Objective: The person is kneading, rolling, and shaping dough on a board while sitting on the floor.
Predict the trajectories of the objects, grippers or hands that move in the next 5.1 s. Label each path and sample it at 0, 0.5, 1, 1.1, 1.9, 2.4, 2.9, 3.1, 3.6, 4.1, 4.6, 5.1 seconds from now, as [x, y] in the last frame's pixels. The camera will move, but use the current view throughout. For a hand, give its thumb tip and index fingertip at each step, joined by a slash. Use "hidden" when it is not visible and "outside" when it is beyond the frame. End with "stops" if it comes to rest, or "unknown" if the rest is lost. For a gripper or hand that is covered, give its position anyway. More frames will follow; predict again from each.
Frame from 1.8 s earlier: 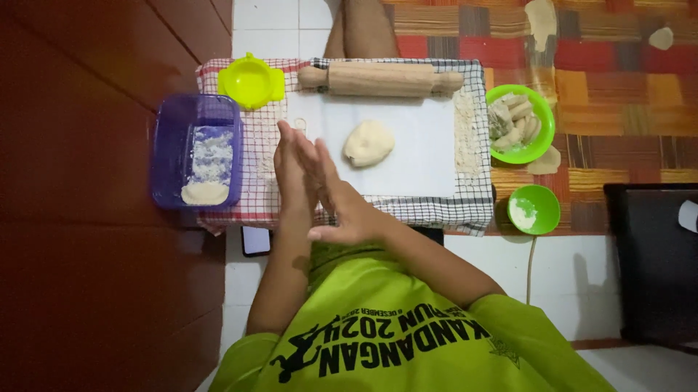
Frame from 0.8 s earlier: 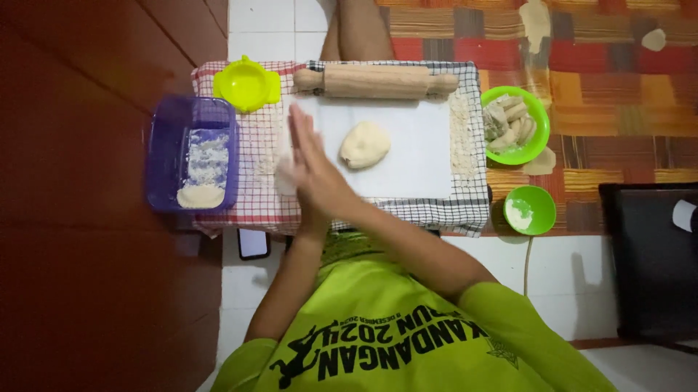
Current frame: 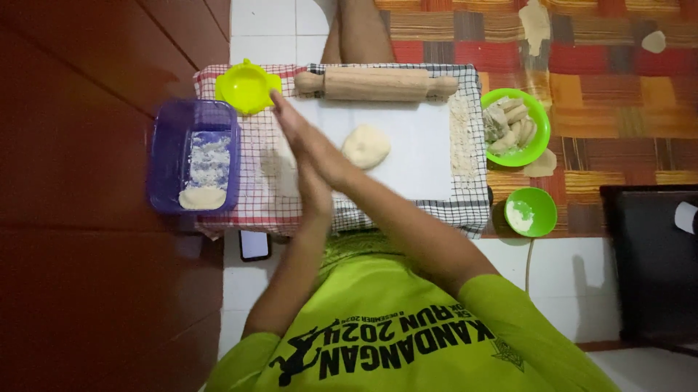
left hand: [303, 135]/[283, 111] [209, 137]/[233, 71] [240, 166]/[239, 91] [207, 169]/[213, 91] [167, 169]/[176, 86] [351, 175]/[287, 124] [312, 136]/[283, 111] [302, 130]/[286, 110] [317, 143]/[283, 116] [292, 125]/[265, 105] [272, 129]/[292, 129] [266, 146]/[277, 130]
right hand: [280, 114]/[270, 86] [278, 151]/[285, 113] [278, 115]/[260, 124] [272, 132]/[255, 128] [263, 161]/[249, 130] [275, 55]/[256, 77] [265, 126]/[250, 94] [270, 118]/[278, 91] [278, 126]/[275, 81] [335, 96]/[289, 78] [275, 207]/[281, 111] [297, 221]/[298, 106]

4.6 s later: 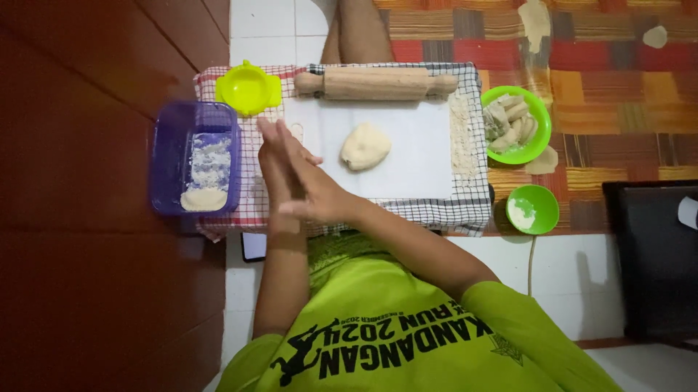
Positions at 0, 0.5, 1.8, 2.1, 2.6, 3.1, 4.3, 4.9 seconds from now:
left hand: [271, 130]/[292, 130] [266, 147]/[276, 130] [308, 167]/[289, 134] [270, 148]/[250, 110] [286, 157]/[282, 135] [172, 124]/[202, 81] [284, 126]/[284, 146] [297, 164]/[295, 144]
right hand: [273, 208]/[280, 112] [295, 221]/[296, 107] [277, 96]/[271, 85] [266, 157]/[251, 121] [290, 105]/[260, 75] [257, 196]/[244, 155] [409, 96]/[407, 93] [406, 99]/[401, 97]

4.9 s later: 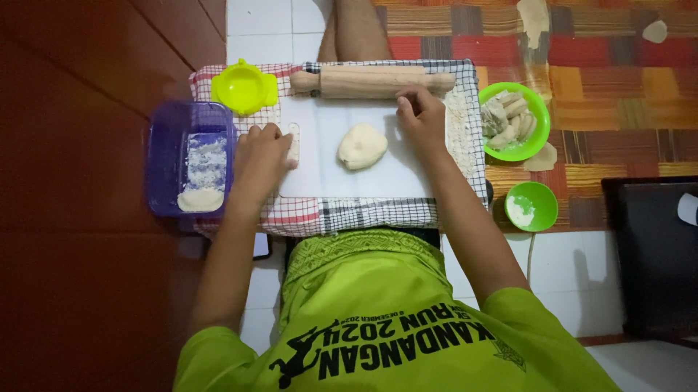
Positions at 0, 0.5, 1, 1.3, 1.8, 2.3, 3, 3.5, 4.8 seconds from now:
left hand: [293, 163]/[291, 143] [300, 152]/[293, 145] [278, 145]/[273, 141] [271, 152]/[266, 150] [273, 158]/[263, 155] [279, 167]/[263, 168] [289, 164]/[286, 150] [284, 149]/[280, 146] [271, 143]/[270, 141]

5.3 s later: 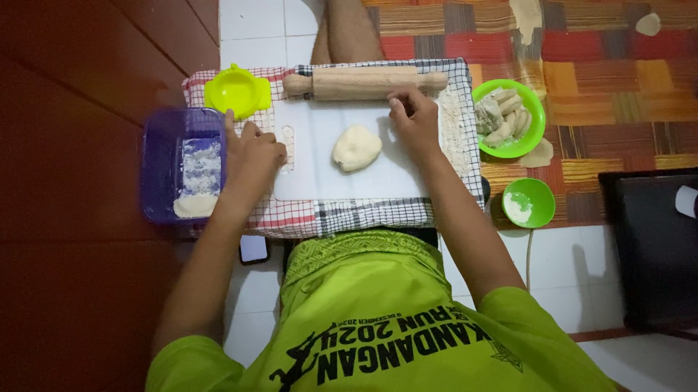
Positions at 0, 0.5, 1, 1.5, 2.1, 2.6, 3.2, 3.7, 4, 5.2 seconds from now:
left hand: [281, 159]/[281, 156] [264, 154]/[256, 151] [281, 148]/[261, 146] [273, 144]/[262, 150] [273, 152]/[265, 156] [277, 140]/[265, 151] [276, 142]/[262, 147] [264, 151]/[265, 152] [264, 158]/[260, 156] [270, 156]/[265, 159]

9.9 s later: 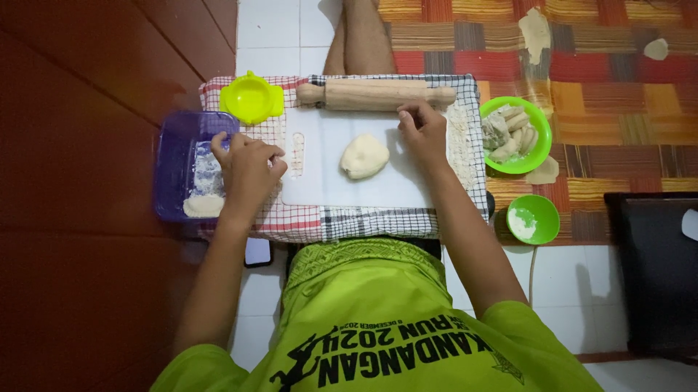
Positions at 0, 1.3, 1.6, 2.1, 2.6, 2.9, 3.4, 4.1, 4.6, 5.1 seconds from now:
left hand: [280, 156]/[282, 156] [289, 151]/[277, 161] [291, 150]/[281, 157] [289, 153]/[291, 152] [294, 150]/[289, 154] [291, 147]/[281, 151] [293, 146]/[284, 154] [282, 147]/[285, 145] [285, 143]/[279, 155] [296, 151]/[288, 154]

